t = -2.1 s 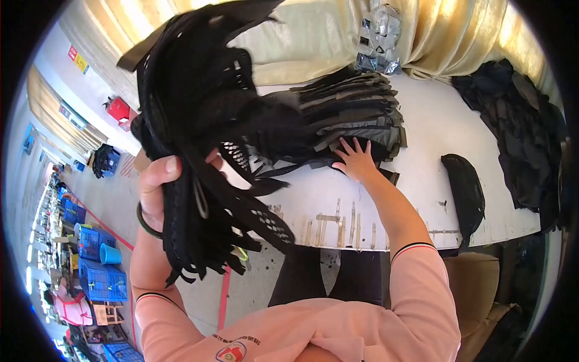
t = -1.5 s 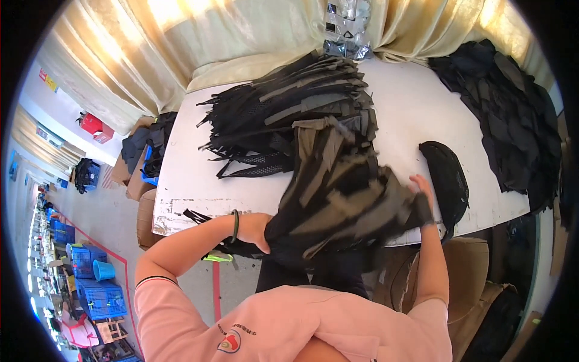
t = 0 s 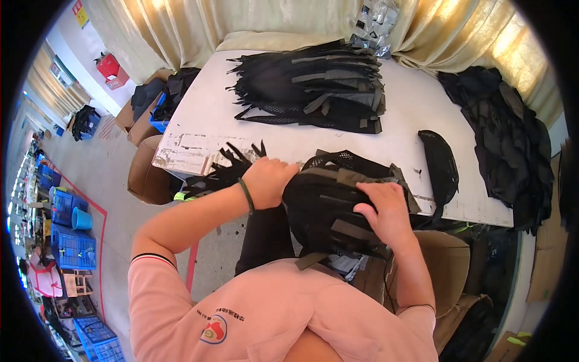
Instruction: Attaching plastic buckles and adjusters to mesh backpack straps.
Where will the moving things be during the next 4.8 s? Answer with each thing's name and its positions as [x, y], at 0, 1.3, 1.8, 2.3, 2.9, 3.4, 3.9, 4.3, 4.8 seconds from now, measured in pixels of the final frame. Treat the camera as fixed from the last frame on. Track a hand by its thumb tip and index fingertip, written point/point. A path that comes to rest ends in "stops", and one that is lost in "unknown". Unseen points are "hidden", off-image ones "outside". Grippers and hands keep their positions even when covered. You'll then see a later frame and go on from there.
bundle of black and grey mesh straps: [312, 195] [309, 136] [319, 137] stops
black and grey mesh strap: hidden hidden [314, 150] [317, 184] [295, 222] [301, 214] [302, 218] [300, 222] [308, 241]
left hand: [279, 191]/[291, 177] [258, 151]/[264, 113] [326, 140]/[328, 129] [337, 197]/[331, 190] [321, 237]/[319, 231] [320, 220]/[317, 217] [313, 204]/[318, 202] [322, 213]/[325, 206] [307, 251]/[316, 239]
right hand: [356, 211]/[364, 188] [357, 150]/[362, 143] [342, 161]/[348, 148] [349, 187]/[348, 175] [356, 186]/[359, 192] [325, 208]/[325, 213] [330, 213]/[326, 208] [332, 217]/[333, 214] [367, 187]/[377, 186]

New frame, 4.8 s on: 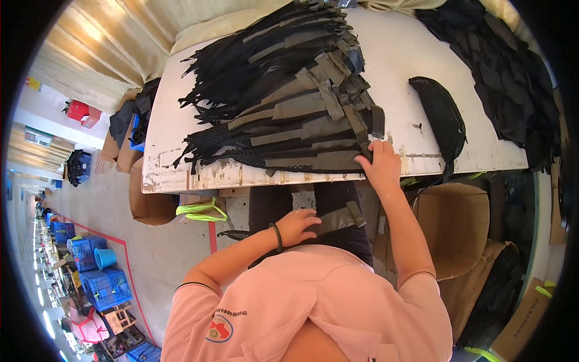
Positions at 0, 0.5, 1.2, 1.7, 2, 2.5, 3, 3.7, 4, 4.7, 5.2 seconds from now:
black and grey mesh strap: [299, 164] [284, 192] [294, 207] [298, 219] [304, 215] [308, 227] [305, 227] hidden hidden hidden hidden
black and grey mesh strap: hidden hidden hidden hidden hidden [296, 157] [286, 173] [290, 199] [290, 206] [303, 208] [302, 219]
left hand: [314, 237]/[321, 221] [340, 190]/[332, 184] [323, 194]/[330, 189] [323, 196]/[328, 192] [324, 196]/[329, 195] [317, 241]/[321, 220] [320, 172]/[323, 153] [334, 191]/[323, 185] [335, 208]/[327, 201] [323, 187]/[328, 183] [335, 202]/[335, 203]
right hand: [363, 156]/[374, 152] [350, 184]/[353, 182] [340, 203]/[337, 205] [355, 184]/[357, 181] [356, 182]/[359, 185] [359, 215]/[367, 211] [354, 178]/[360, 173] [341, 185]/[342, 180] [342, 177]/[346, 184] [339, 198]/[338, 196] [341, 205]/[343, 193]

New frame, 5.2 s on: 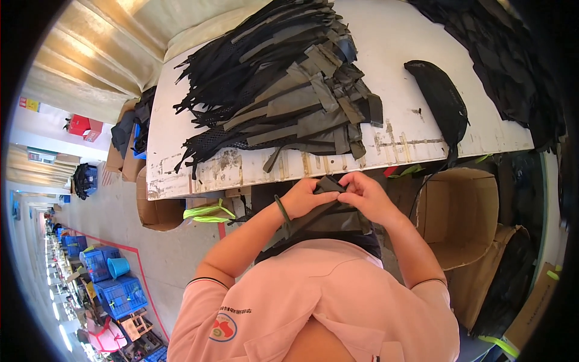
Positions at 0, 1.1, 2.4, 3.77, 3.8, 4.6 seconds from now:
black and grey mesh strap: [303, 215] [308, 226] hidden hidden hidden hidden
black and grey mesh strap: hidden [290, 179] [297, 191] [304, 201] [305, 207] [301, 232]
left hand: [337, 196]/[337, 197] [337, 172]/[332, 167] [313, 175]/[322, 171] [311, 208]/[305, 203] [304, 216]/[298, 208] [311, 171]/[310, 162]
right hand: [342, 199]/[343, 186] [353, 179]/[358, 163] [341, 190]/[337, 186] [347, 191]/[349, 185] [355, 189]/[357, 186] [338, 141]/[348, 139]

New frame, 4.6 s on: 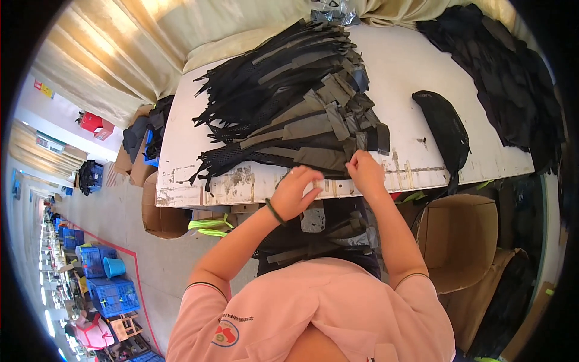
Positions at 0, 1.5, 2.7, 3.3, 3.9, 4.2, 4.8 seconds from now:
black and grey mesh strap: [299, 158] [300, 185] [310, 245] [313, 251] stops
black and grey mesh strap: hidden hidden hidden [290, 159] [286, 175] [293, 190] [299, 211]
left hand: [321, 193]/[320, 184] [333, 196]/[335, 191] [293, 255]/[282, 247] [286, 243]/[280, 235] [324, 172]/[321, 164] [331, 183]/[323, 180] [331, 204]/[329, 201]
right hand: [347, 166]/[356, 164] [350, 188]/[345, 187] [362, 250]/[369, 245] [369, 202]/[376, 196] [336, 176]/[343, 166] [337, 181]/[341, 171] [341, 187]/[339, 192]

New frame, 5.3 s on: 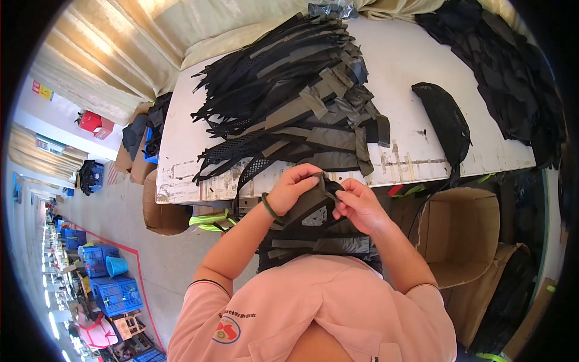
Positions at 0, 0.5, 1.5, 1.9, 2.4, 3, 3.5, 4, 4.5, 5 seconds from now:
black and grey mesh strap: [300, 206] [310, 222] [312, 243] [312, 243] [312, 243] [312, 243] [312, 243] [312, 243] hidden hidden
black and grey mesh strap: hidden hidden [299, 162] [296, 175] [302, 175] [307, 193] [312, 197] [319, 191] [315, 238] [317, 241]
left hand: [317, 184]/[324, 177] [332, 208]/[333, 196] [336, 176]/[333, 167] [346, 181]/[333, 174] [339, 198]/[328, 191] [327, 170]/[334, 168] [335, 180]/[332, 178] [333, 201]/[328, 188] [258, 257]/[252, 249] [338, 177]/[338, 165]
right hand: [340, 195]/[339, 191] [351, 223]/[353, 222] [352, 193]/[359, 183] [351, 178]/[355, 162] [353, 174]/[354, 181] [352, 191]/[350, 188] [339, 193]/[345, 185] [356, 172]/[358, 173] [377, 218]/[382, 220] [361, 153]/[368, 146]

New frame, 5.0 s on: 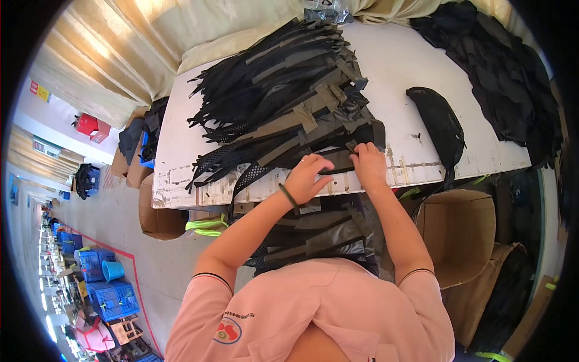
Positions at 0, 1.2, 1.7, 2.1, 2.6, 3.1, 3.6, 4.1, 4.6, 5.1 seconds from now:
black and grey mesh strap: [321, 163] [297, 199] [305, 199] [307, 199] [316, 198] [315, 241] [312, 245] stops
black and grey mesh strap: hidden hidden hidden hidden hidden hidden [303, 144] [291, 173] [299, 180] [305, 190]
left hand: [331, 181]/[331, 170] [337, 206]/[331, 202] [323, 186]/[330, 182] [330, 187]/[329, 185] [328, 213]/[321, 200] [274, 213]/[269, 204] [289, 170]/[286, 159] [328, 180]/[327, 172] [335, 180]/[333, 175] [329, 178]/[332, 175]
right hand: [354, 157]/[361, 150] [341, 196]/[341, 201] [345, 199]/[346, 197] [361, 178]/[365, 177] [350, 177]/[356, 176] [373, 211]/[381, 207] [339, 130]/[348, 115] [344, 177]/[343, 162] [346, 154]/[350, 162] [342, 184]/[333, 179]

